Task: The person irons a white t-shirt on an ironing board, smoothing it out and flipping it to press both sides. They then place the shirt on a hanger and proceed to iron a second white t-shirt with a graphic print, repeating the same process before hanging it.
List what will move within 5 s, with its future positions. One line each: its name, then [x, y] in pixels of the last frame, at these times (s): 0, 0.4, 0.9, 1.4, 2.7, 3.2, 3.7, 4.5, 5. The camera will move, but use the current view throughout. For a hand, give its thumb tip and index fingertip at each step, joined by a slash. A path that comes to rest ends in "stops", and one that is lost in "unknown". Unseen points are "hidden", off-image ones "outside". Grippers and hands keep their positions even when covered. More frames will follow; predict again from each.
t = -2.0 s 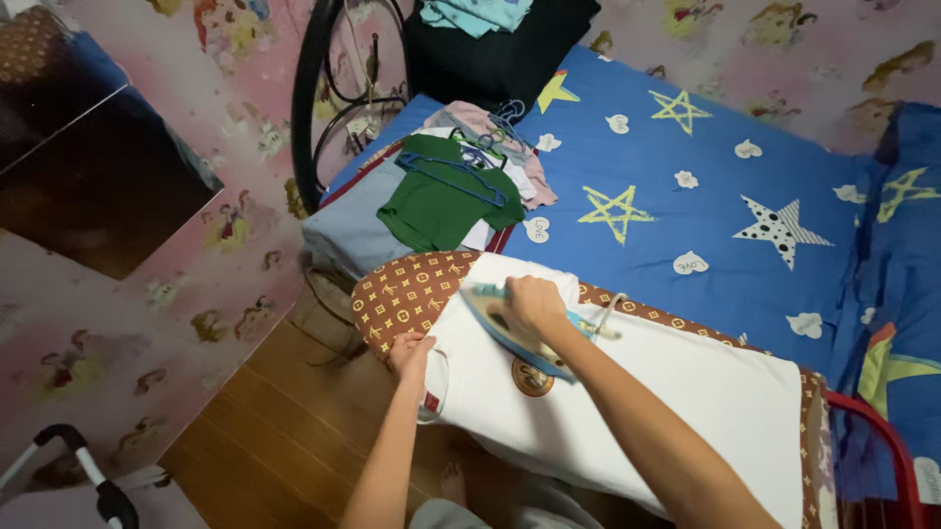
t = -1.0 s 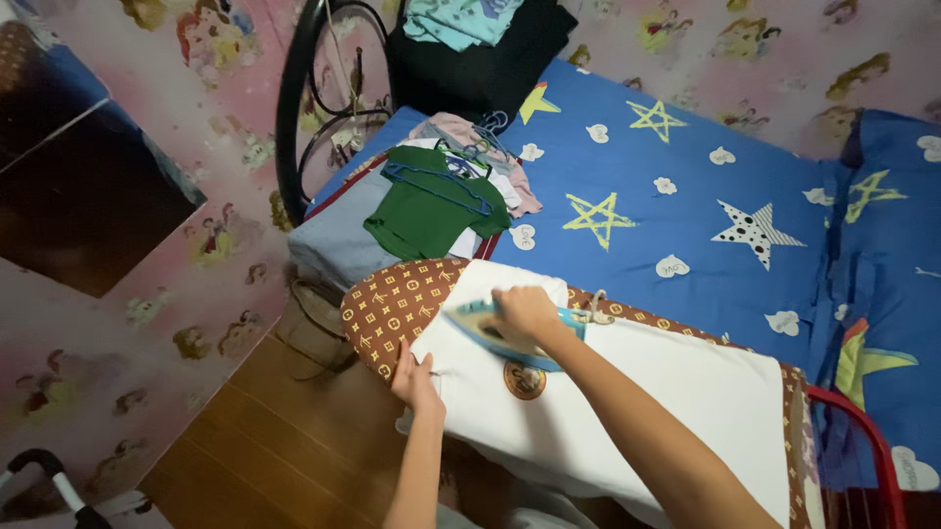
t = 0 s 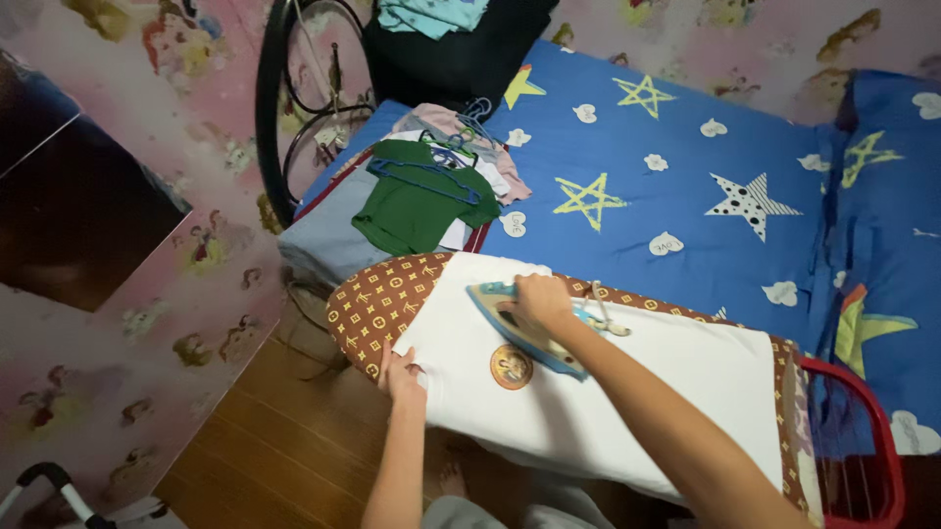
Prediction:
blue and cream iron: [532, 326] [673, 368] [856, 450] [872, 467] [849, 454] [849, 454] [833, 448] [754, 370] [494, 300]
white printed t-shirt: [588, 382] [588, 382] [588, 382] [588, 382] [574, 437] [584, 425] [574, 410] stops
left hand: [413, 354]/[388, 342] [402, 359]/[375, 341] [386, 375]/[369, 357] [402, 370]/[364, 344] [392, 446]/[390, 431] [524, 358]/[528, 330] [505, 323]/[504, 295] [424, 349]/[406, 339] [431, 359]/[420, 345]
right hand: [496, 309]/[523, 295] [615, 336]/[644, 320] [785, 395]/[824, 406] [816, 424]/[854, 442] [763, 526]/outside [611, 409]/[615, 377] [806, 438]/[858, 427] [716, 343]/[730, 320] [475, 313]/[486, 292]

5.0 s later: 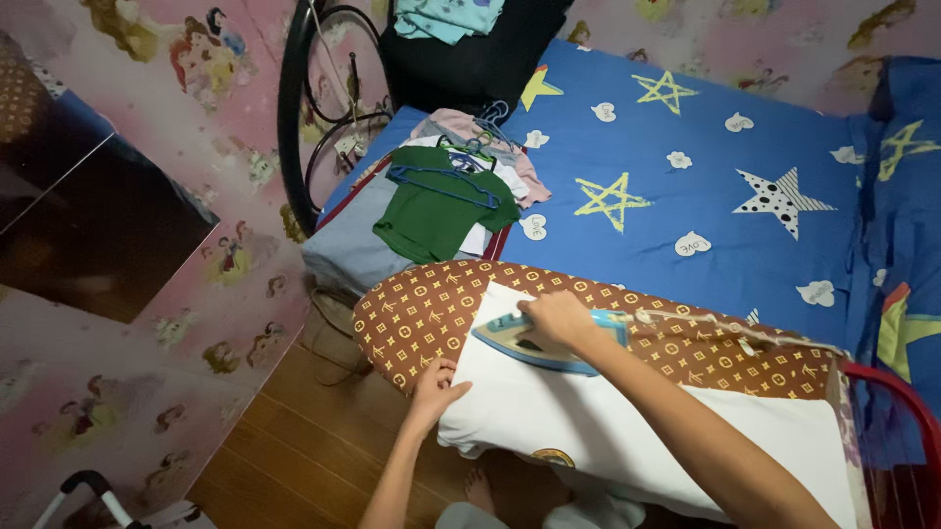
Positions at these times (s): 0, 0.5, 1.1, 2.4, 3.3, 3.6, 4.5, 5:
blue and cream iron: [547, 339] [516, 324] [535, 318] [565, 357] [725, 367] [913, 458] outside outside
white printed t-shirt: [625, 433] [625, 433] [625, 433] [625, 433] [625, 433] [625, 433] [593, 454] [600, 448]
left hand: [469, 386]/[457, 371] [455, 382]/[443, 370] [454, 385]/[444, 374] [459, 390]/[448, 379] [447, 379]/[446, 388] [442, 375]/[440, 381] [467, 327]/[439, 309] [484, 312]/[479, 312]
right hand: [517, 342]/[528, 318] [495, 330]/[509, 307] [513, 301]/[534, 289] [552, 383]/[547, 349] [671, 328]/[700, 323] [842, 390]/[885, 408] [895, 460]/[922, 464] [785, 448]/[790, 426]

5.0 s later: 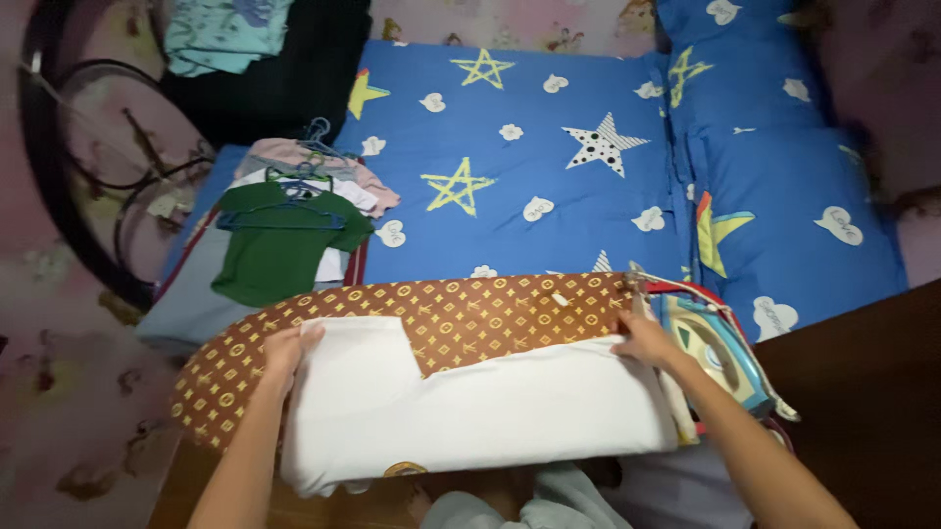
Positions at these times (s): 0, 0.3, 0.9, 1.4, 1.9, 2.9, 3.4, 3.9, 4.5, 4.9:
blue and cream iron: [715, 357] [715, 357] [715, 357] [715, 357] [715, 357] [713, 357] [541, 332] [456, 343] [258, 387] [249, 396]
white printed t-shirt: [473, 411] [462, 416] [380, 163] [452, 285] [462, 345] [462, 345] [471, 324] [455, 322] [426, 323] [426, 323]
left hand: [324, 330]/[321, 331] [191, 361]/[207, 344] outside [220, 465]/[231, 456] [311, 507]/[299, 506] [360, 467]/[339, 461] [309, 319]/[307, 304] [288, 287]/[284, 264] [301, 433]/[287, 436] [309, 436]/[302, 441]
right hand: [612, 349]/[613, 329] [684, 370]/[670, 357] outside [663, 325]/[664, 318] [690, 327]/[712, 307] [720, 336]/[748, 337] [605, 327]/[603, 295] [547, 349]/[534, 330] [319, 393]/[324, 366] [290, 382]/[312, 360]

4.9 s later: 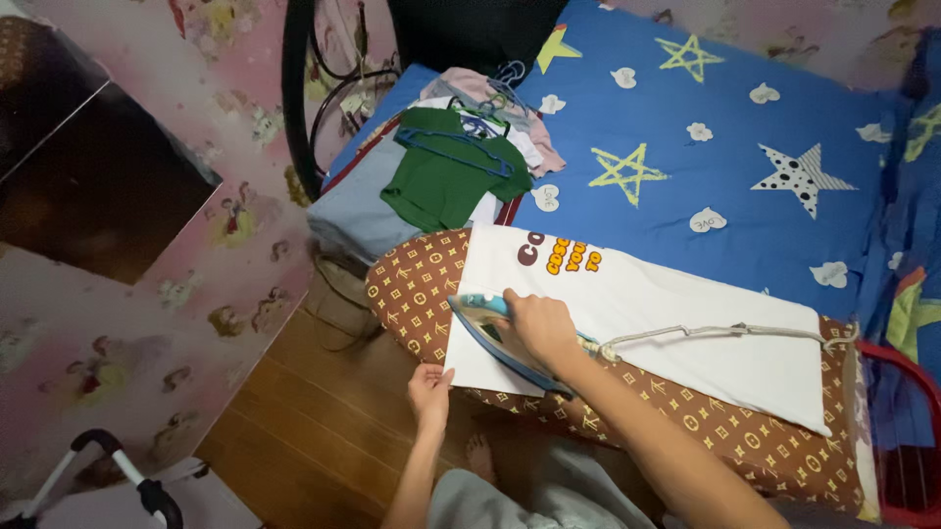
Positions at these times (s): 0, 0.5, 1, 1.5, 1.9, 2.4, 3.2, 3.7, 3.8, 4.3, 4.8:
blue and cream iron: [522, 342] [525, 357] [520, 376] [538, 364] [611, 328] [604, 304] [553, 263] [596, 300] [615, 315] [764, 380] outside
left hand: [451, 369]/[443, 370] [447, 374]/[442, 372] [448, 378]/[444, 374] [446, 380]/[442, 377] [468, 375]/[457, 355] [469, 375]/[467, 348] [478, 329]/[484, 304] [475, 324]/[474, 305] [475, 326]/[473, 307] [471, 329]/[470, 312] [456, 331]/[454, 313]
right hand: [488, 323]/[510, 311] [492, 334]/[515, 323] [493, 358]/[507, 337] [507, 329]/[524, 321] [567, 295]/[583, 276] [559, 286]/[581, 265] [525, 236]/[554, 232] [545, 274]/[575, 269] [558, 285]/[591, 280] [654, 336]/[688, 328] [817, 407]/[843, 389]

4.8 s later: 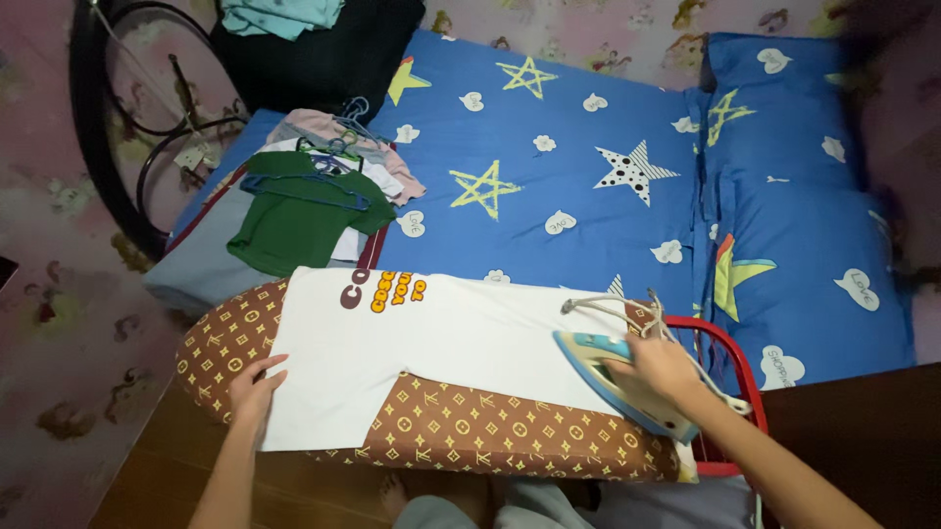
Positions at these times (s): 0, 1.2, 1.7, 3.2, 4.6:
blue and cream iron: [632, 382] [534, 314] [632, 356] [638, 367] [722, 397]
left hand: [287, 374]/[285, 356] [423, 381]/[376, 312] [359, 361]/[303, 337] [272, 368]/[276, 376] [280, 359]/[280, 364]
right hand: [605, 365]/[626, 344] [511, 289]/[537, 290] [604, 338]/[626, 325] [616, 328]/[649, 335] [610, 371]/[613, 378]

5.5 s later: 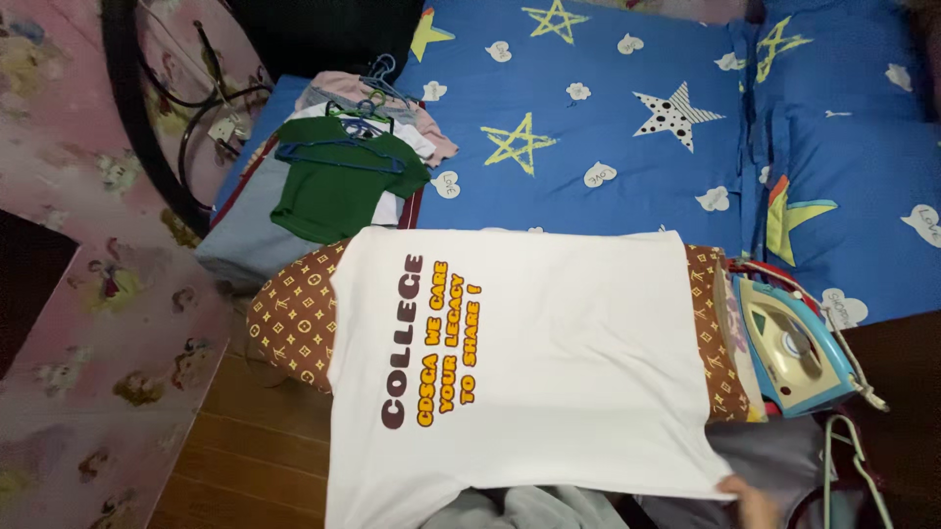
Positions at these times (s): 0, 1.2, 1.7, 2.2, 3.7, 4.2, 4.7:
blue and cream iron: [795, 348] [803, 333] [583, 384] [565, 335] [444, 363] [387, 314] [510, 265]
white printed t-shirt: [515, 367] [508, 330] stops
left hand: [296, 468]/[292, 466] [345, 350]/[309, 345] [355, 343]/[345, 341] [364, 384]/[354, 374] [323, 336]/[323, 336] stops
right hand: [781, 481]/[776, 459] [781, 320]/[800, 296] [552, 401]/[549, 364] [538, 306]/[557, 293] [424, 366]/[429, 343] [360, 303]/[376, 284] [485, 241]/[506, 229]

